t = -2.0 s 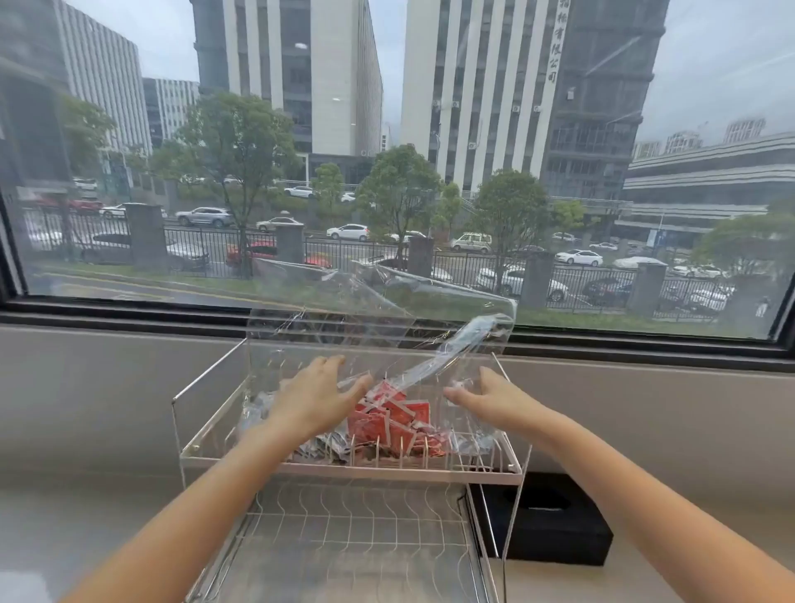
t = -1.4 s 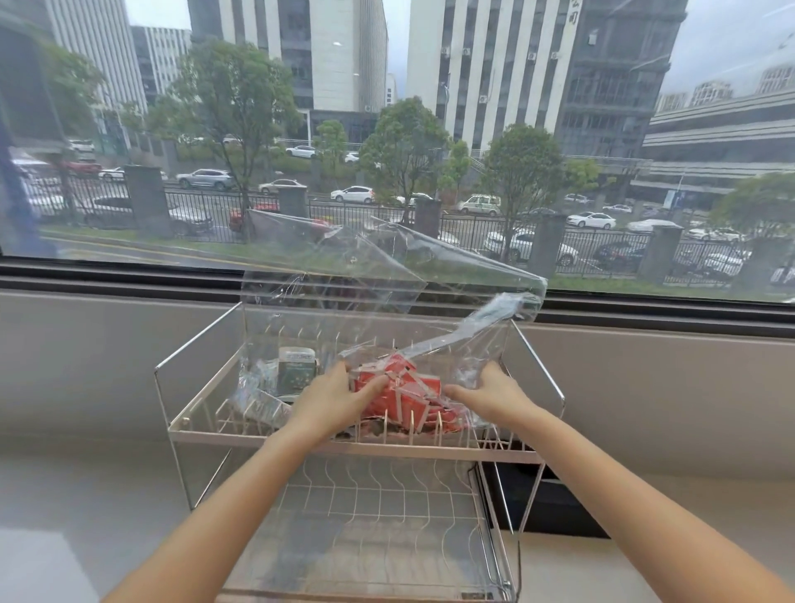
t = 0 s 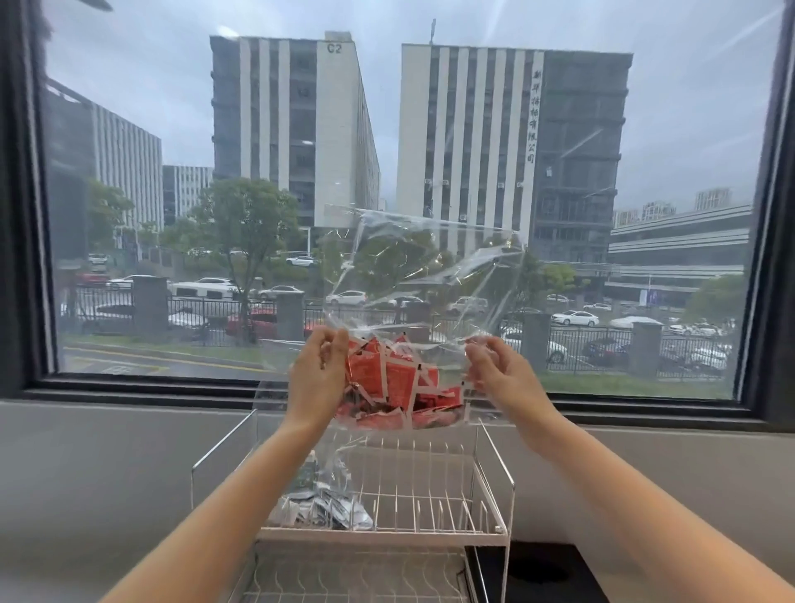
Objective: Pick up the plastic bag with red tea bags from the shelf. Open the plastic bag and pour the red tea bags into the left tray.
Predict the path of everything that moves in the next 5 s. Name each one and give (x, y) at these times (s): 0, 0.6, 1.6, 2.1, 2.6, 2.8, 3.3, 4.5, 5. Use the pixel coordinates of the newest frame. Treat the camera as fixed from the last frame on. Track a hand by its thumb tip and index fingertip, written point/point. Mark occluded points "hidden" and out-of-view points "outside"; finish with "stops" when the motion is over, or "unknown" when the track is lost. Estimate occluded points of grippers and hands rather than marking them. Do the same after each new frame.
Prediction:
clear plastic bag for red tea bags: (416, 326) (426, 333) (424, 343) (428, 368) (428, 473) (426, 545) outside outside outside
bunch of red tea bags: (395, 388) (397, 392) (393, 405) (392, 437) (386, 572) outside outside outside outside
left hand: (345, 324)/(352, 345) (382, 365)/(386, 349) (378, 401)/(368, 356) (373, 429)/(372, 389) (363, 533)/(356, 491) outside/(350, 571) outside outside outside
right hand: (462, 341)/(462, 339) (426, 397)/(432, 371) (455, 400)/(458, 365) (456, 438)/(456, 400) (452, 561)/(462, 494) outside/(466, 573) outside outside outside

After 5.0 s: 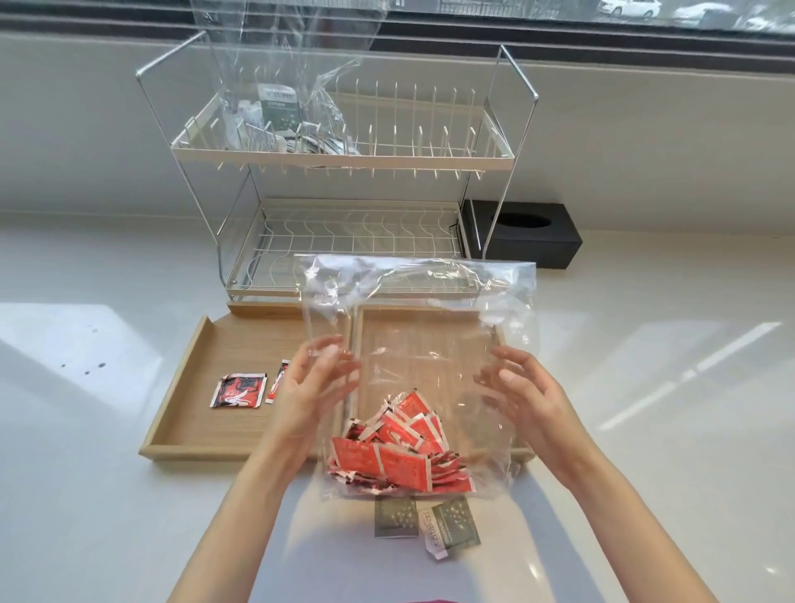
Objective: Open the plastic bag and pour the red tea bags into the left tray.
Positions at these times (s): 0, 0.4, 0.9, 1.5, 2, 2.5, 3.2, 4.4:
clear plastic bag for red tea bags: (416, 379) (427, 390) (436, 403) (440, 418) (434, 416) (428, 421) (428, 405) (431, 395)
bunch of red tea bags: (397, 448) (396, 472) (394, 480) (391, 482) (391, 481) (393, 481) (392, 480) (405, 476)
left hand: (356, 355)/(345, 340) (339, 317)/(343, 313) (359, 316)/(368, 308) (367, 339)/(386, 311) (358, 328)/(386, 316) (365, 317)/(391, 314) (340, 315)/(369, 310) (332, 302)/(353, 307)
right hand: (488, 370)/(486, 356) (532, 316)/(534, 295) (389, 315)/(384, 288) (371, 334)/(370, 314) (365, 326)/(372, 320) (369, 320)/(376, 321) (434, 249)/(430, 259) (435, 292)/(456, 256)

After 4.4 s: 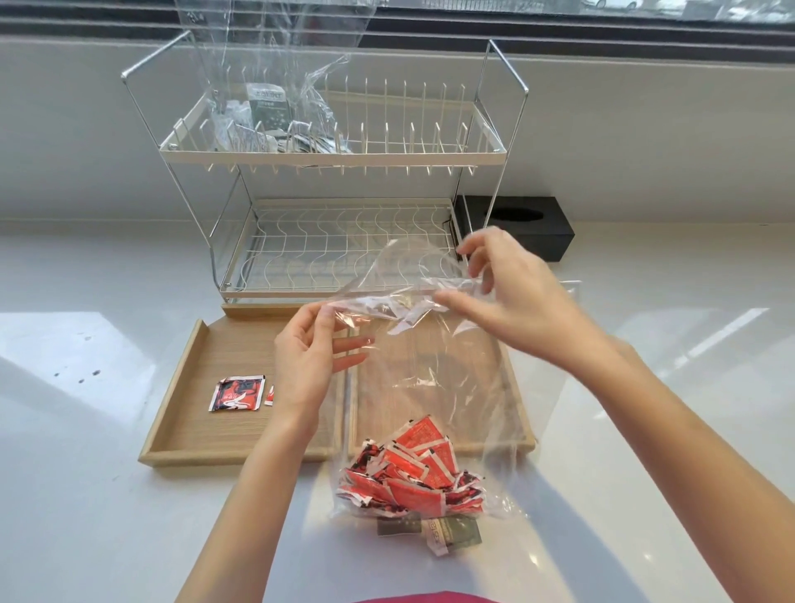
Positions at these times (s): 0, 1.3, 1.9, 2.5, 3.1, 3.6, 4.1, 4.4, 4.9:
clear plastic bag for red tea bags: (432, 392) (437, 365) (438, 366) (428, 367) (419, 372) (430, 378) (391, 369) (313, 377) (250, 380)
bunch of red tea bags: (410, 472) (408, 472) (407, 470) (401, 473) (404, 469) (400, 460) (372, 430) (306, 411) (256, 406)
left hand: (330, 302)/(352, 306) (330, 295)/(352, 298) (322, 296)/(345, 297) (324, 301)/(340, 297) (380, 510)/(362, 463) (372, 472)/(374, 463) (337, 420)/(332, 411) (251, 402)/(264, 396) (180, 409)/(203, 409)
right hand: (434, 289)/(453, 252) (579, 244)/(581, 235) (492, 459)/(511, 407) (473, 467)/(484, 450) (456, 475)/(456, 458) (434, 517)/(438, 453) (413, 422)/(414, 403) (337, 388)/(345, 405) (272, 388)/(284, 409)

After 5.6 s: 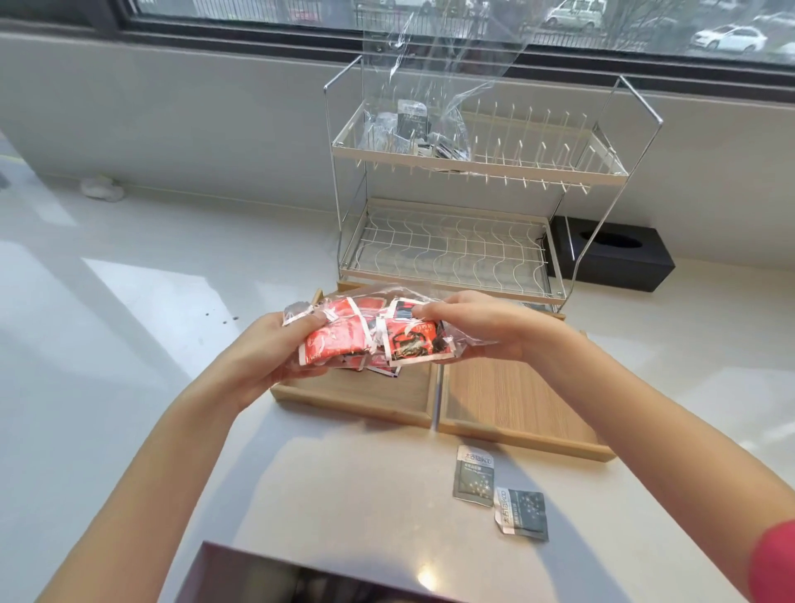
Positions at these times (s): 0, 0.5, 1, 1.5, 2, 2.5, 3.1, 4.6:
clear plastic bag for red tea bags: (379, 328) (384, 311) (381, 304) (386, 302) (386, 271) (380, 193) (463, 150) (479, 360)
bunch of red tea bags: (373, 333) (375, 309) (374, 301) (367, 313) (377, 322) (379, 339) stops
left hand: (328, 310)/(340, 320) (326, 281)/(338, 297) (324, 278)/(337, 291) (322, 275)/(310, 280) (288, 209)/(284, 211) (265, 69)/(265, 76) (351, 119)/(345, 85) (393, 361)/(390, 367)
right hand: (412, 308)/(412, 326) (415, 281)/(413, 304) (438, 277)/(429, 289) (480, 263)/(460, 244) (485, 205)/(476, 200) (511, 92)/(501, 93) (596, 131)/(608, 76) (567, 377)/(571, 372)

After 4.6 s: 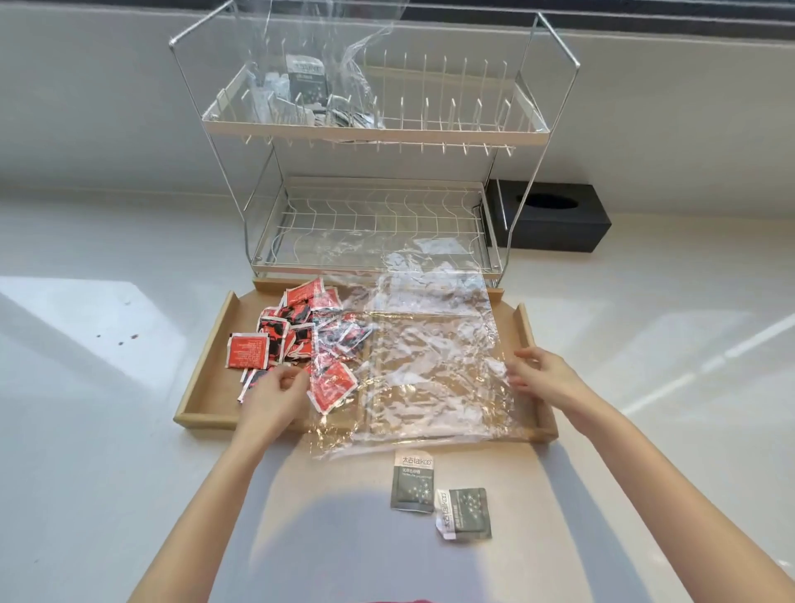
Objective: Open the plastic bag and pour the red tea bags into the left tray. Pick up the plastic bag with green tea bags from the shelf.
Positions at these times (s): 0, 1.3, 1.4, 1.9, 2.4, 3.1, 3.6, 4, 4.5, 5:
clear plastic bag for red tea bags: (410, 354) (424, 315) (441, 304) (535, 286) (596, 257) (569, 304) (559, 305) (565, 300) stops
left hand: (310, 371)/(312, 375) (325, 270)/(329, 269) (343, 266)/(348, 264) (455, 245)/(484, 268) (545, 271)/(544, 260) (535, 299)/(532, 270) (545, 315)/(534, 303) (554, 303)/(543, 276) (531, 267)/(515, 221) (438, 168)/(414, 118)
right hand: (504, 360)/(511, 352) (565, 286)/(563, 274) (597, 273)/(597, 275) (766, 257)/(740, 281) (749, 297)/(764, 283) (684, 323)/(676, 316) (645, 331)/(640, 313) (628, 325)/(630, 290) (593, 293)/(598, 240) (522, 210)/(530, 145)

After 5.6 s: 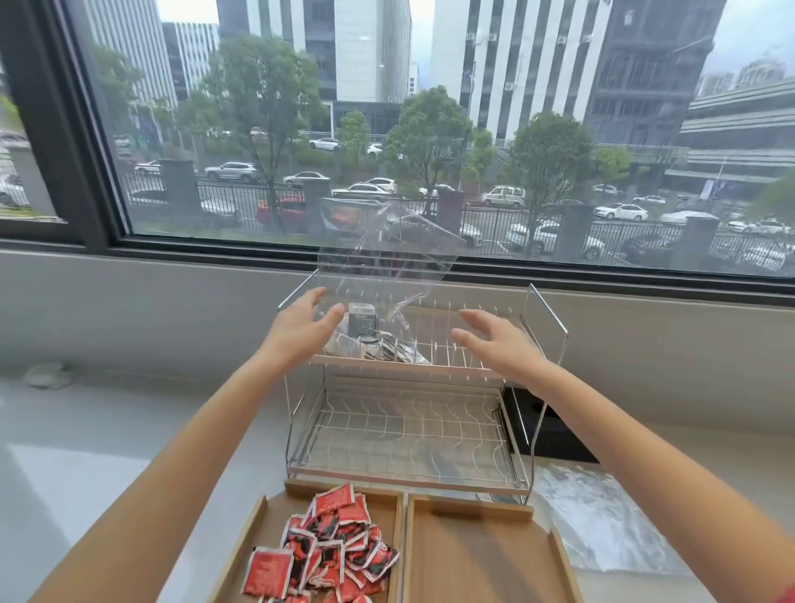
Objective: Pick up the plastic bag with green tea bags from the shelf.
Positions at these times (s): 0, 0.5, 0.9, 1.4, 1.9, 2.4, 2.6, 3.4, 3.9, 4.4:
clear plastic bag of green tea bags: (379, 288) (379, 288) (379, 289) (378, 280) (392, 201) (484, 250) (488, 265) (513, 194) (499, 317) (509, 483)
left hand: (343, 301)/(327, 280) (341, 304)/(320, 288) (347, 332)/(324, 311) (347, 326)/(345, 319) (364, 258)/(352, 256) (441, 343)/(437, 332) (466, 363)/(444, 336) (467, 336)/(460, 294) (458, 400)/(437, 383) (462, 553)/(450, 533)
right hand: (450, 329)/(454, 306) (398, 314)/(413, 302) (383, 342)/(399, 327) (402, 322)/(395, 324) (435, 243)/(430, 248) (549, 291)/(531, 296) (563, 296)/(538, 304) (565, 305)/(557, 278) (551, 409)/(543, 387) (554, 581)/(546, 556)

